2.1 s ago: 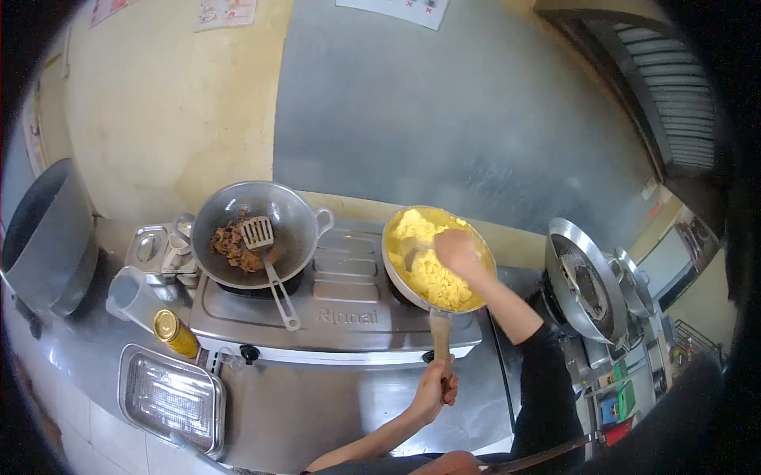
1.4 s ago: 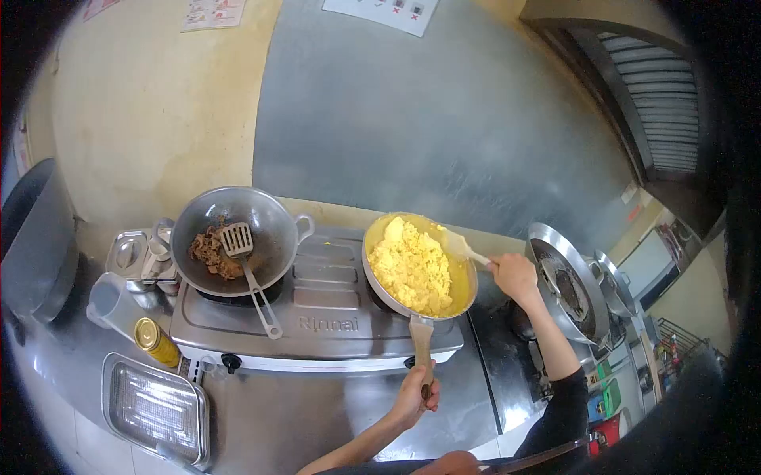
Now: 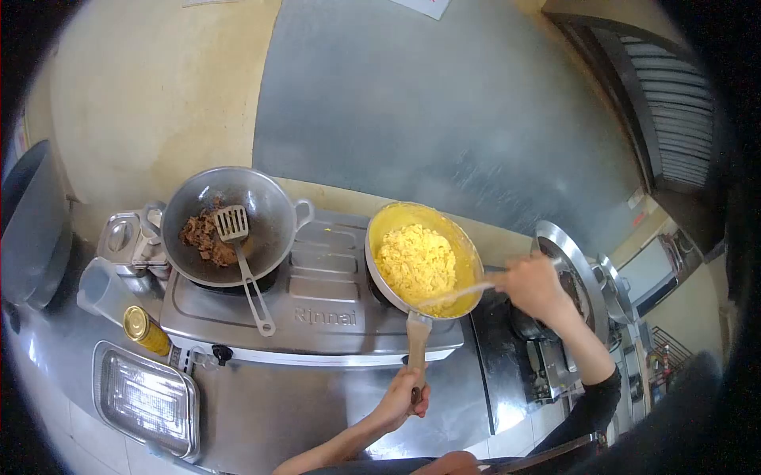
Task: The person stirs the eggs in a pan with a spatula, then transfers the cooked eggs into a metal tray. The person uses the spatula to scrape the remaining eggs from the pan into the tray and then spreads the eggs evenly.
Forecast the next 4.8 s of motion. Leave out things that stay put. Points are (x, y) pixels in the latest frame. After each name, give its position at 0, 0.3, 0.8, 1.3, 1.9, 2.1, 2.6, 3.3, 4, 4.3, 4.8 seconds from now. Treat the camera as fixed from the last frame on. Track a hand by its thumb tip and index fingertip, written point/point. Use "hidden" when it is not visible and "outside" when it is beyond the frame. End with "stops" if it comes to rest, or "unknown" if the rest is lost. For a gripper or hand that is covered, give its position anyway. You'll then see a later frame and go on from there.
cream silicone spatula: (473, 289) (401, 263) (456, 237) (454, 309) (446, 269) (480, 294) (460, 238) (438, 294) (455, 279) (437, 305) (462, 234)
right hand: (498, 285)/(490, 282) (424, 272)/(424, 275) (459, 244)/(469, 245) (475, 304)/(477, 305) (460, 273)/(462, 273) (497, 297)/(498, 295) (474, 234)/(475, 234) (461, 295)/(463, 294) (471, 277)/(477, 275) (454, 305)/(458, 306) (468, 227)/(478, 229)

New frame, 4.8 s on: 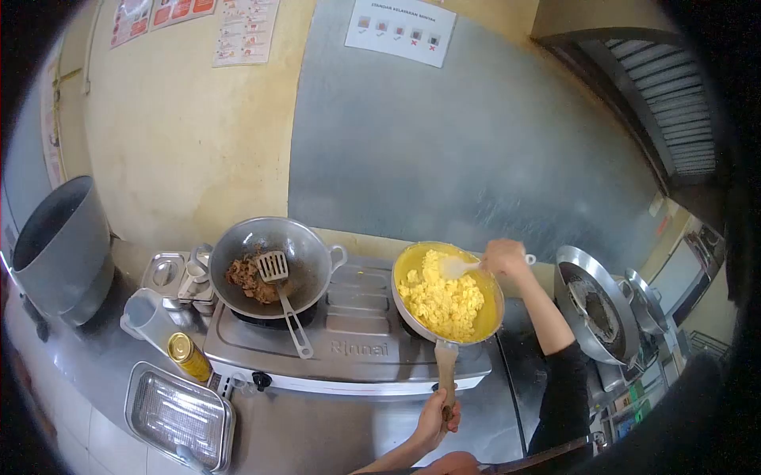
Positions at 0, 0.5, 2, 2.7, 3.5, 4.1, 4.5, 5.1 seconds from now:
cream silicone spatula: (478, 265) (493, 291) (457, 332) (477, 274) (470, 280) (500, 314) (467, 283) (491, 310)
right hand: (483, 258)/(493, 259) (507, 292)/(512, 292) (471, 327)/(475, 328) (487, 278)/(491, 278) (483, 281)/(483, 281) (512, 318)/(515, 318) (481, 277)/(482, 280) (497, 310)/(502, 310)

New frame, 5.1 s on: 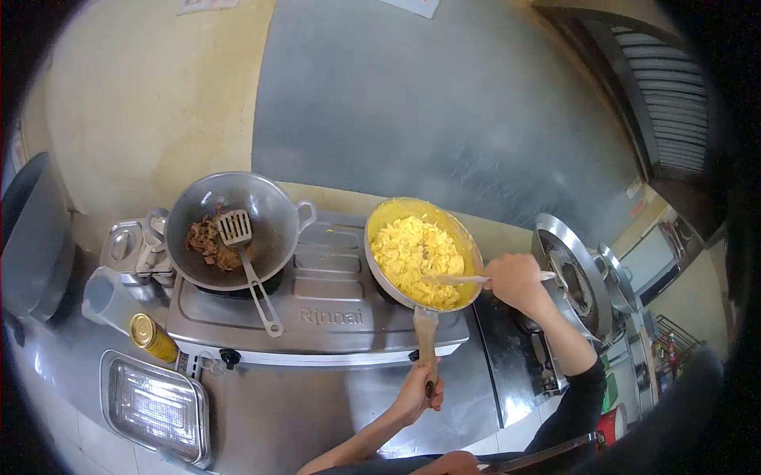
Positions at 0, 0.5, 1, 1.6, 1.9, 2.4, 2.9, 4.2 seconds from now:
cream silicone spatula: (478, 279) (427, 234) (447, 268) (473, 252) (443, 217) (475, 252) (452, 239) (446, 236)
right hand: (485, 280)/(489, 280) (435, 233)/(441, 234) (461, 271)/(464, 270) (481, 251)/(485, 250) (451, 215)/(451, 214) (489, 247)/(480, 246) (465, 243)/(467, 242) (459, 241)/(461, 238)

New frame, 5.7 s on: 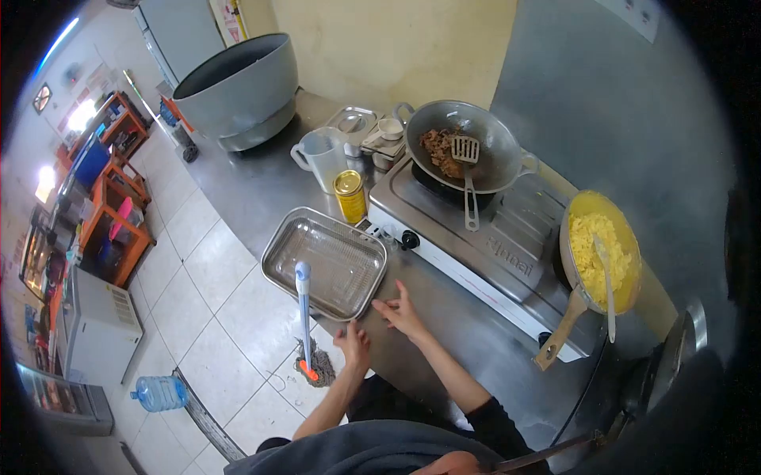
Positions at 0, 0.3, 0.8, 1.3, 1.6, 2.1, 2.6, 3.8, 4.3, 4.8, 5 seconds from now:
frying pan with wooden handle: (601, 254) (601, 254) (601, 254) (601, 254) (601, 254) (603, 256) (602, 256) (602, 256) (602, 256) (608, 266) (602, 317)
cream silicone spatula: (608, 280) (608, 280) (608, 280) (608, 280) (623, 268) (612, 307) (632, 354) (530, 253) stops
rectangular metal tray: (325, 264) (336, 277) (467, 350) (484, 366) (484, 366) (484, 366) (487, 367) (472, 371) (479, 374) (494, 370) (494, 370)
scrambled eggs: (597, 253) (597, 253) (597, 253) (597, 253) (598, 255) (600, 254) (597, 256) (597, 256) (597, 256) (604, 261) (593, 312)
mop with blue handle: (306, 323) (313, 329) (289, 309) stops
left hand: (352, 317)/(347, 322) (317, 319)/(297, 318) (291, 277)/(280, 268) (321, 282)/(287, 282) (481, 315)/(480, 297) (565, 333)/(571, 341) (488, 333)/(492, 306) (457, 318)/(458, 306) (463, 320)/(461, 302) (606, 339)/(614, 351) (578, 458)/(591, 460)
right hand: (379, 300)/(396, 284) (374, 309)/(392, 293) (499, 390)/(512, 383) (611, 338)/(622, 338) (635, 285)/(643, 271) (625, 334)/(631, 326) (613, 401)/(615, 395) (542, 374)/(546, 371) (564, 369)/(566, 365) (609, 346)/(605, 346) (589, 452)/(579, 450)

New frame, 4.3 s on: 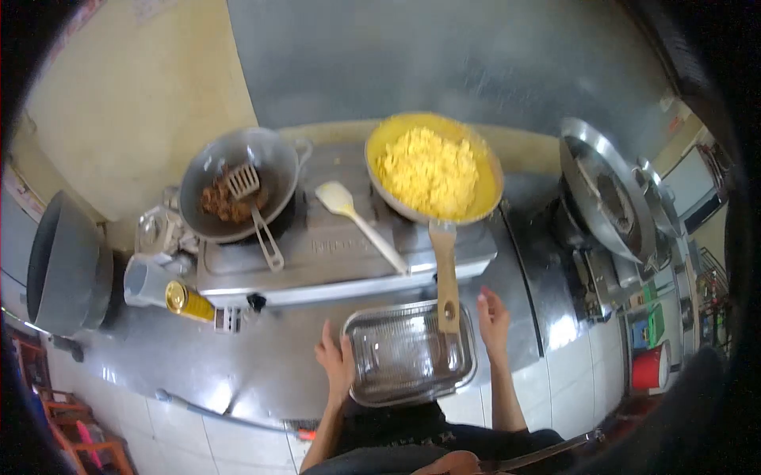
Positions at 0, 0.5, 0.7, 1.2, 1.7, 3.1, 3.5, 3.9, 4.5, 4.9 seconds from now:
frying pan with wooden handle: (434, 170) (445, 175) (470, 233) (442, 415) (437, 414) (508, 391) (498, 402) (488, 410) (533, 386) (534, 362)
cream silicone spatula: (361, 223) (361, 223) (361, 223) (361, 223) (361, 223) (478, 348) (507, 356) (451, 423) (520, 365) (463, 360)
rectangular metal tray: (408, 353) (421, 344) stops
scrambled eggs: (428, 172) (437, 174) (458, 238) (435, 424) (439, 421) (519, 392) (430, 400) (438, 395) (459, 380) (426, 357)
left hand: (346, 334)/(333, 319) (485, 260)/(506, 260) (549, 382)/(569, 364) outside outside outside outside outside outside (571, 469)/(547, 464)
right hand: (476, 295)/(477, 286) (497, 258)/(492, 262) (557, 365)/(544, 371) outside outside (504, 337)/(494, 342) (529, 331)/(518, 335) (493, 406)/(475, 404) (544, 335)/(531, 340) (488, 340)/(478, 342)

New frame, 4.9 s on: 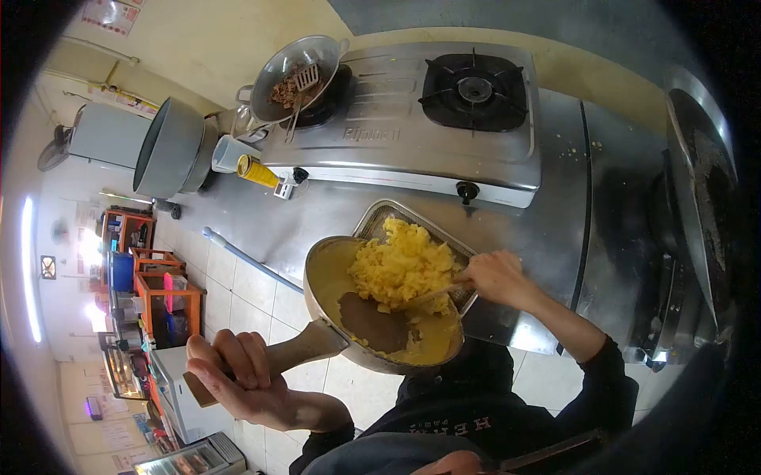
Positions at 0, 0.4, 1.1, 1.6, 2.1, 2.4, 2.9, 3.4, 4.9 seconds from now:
frying pan with wooden handle: (383, 304) (372, 300) (374, 327) (409, 323) (426, 296) (402, 285) (363, 305) (372, 336) (361, 350)
cream silicone spatula: (442, 291) (406, 317) (416, 276) (457, 304) (425, 299) (420, 296) (411, 287) (388, 303) (395, 292)
scrambled eggs: (404, 266) (399, 262) (404, 279) (416, 276) (425, 264) (414, 262) (403, 263) (410, 270) (410, 270)
left hand: (182, 364)/(225, 372) (186, 376)/(224, 389) (193, 382)/(223, 394) (223, 372)/(228, 345) (216, 249)/(235, 258) (182, 278)/(211, 275) (151, 359)/(178, 347) (151, 417)/(171, 391) outside/(202, 446)
right hand: (471, 283)/(461, 278) (440, 314)/(434, 311) (440, 276)/(438, 275) (485, 297)/(476, 291) (456, 303)/(452, 298) (445, 304)/(448, 303) (434, 293)/(434, 291) (418, 305)/(420, 304) (426, 288)/(427, 289)

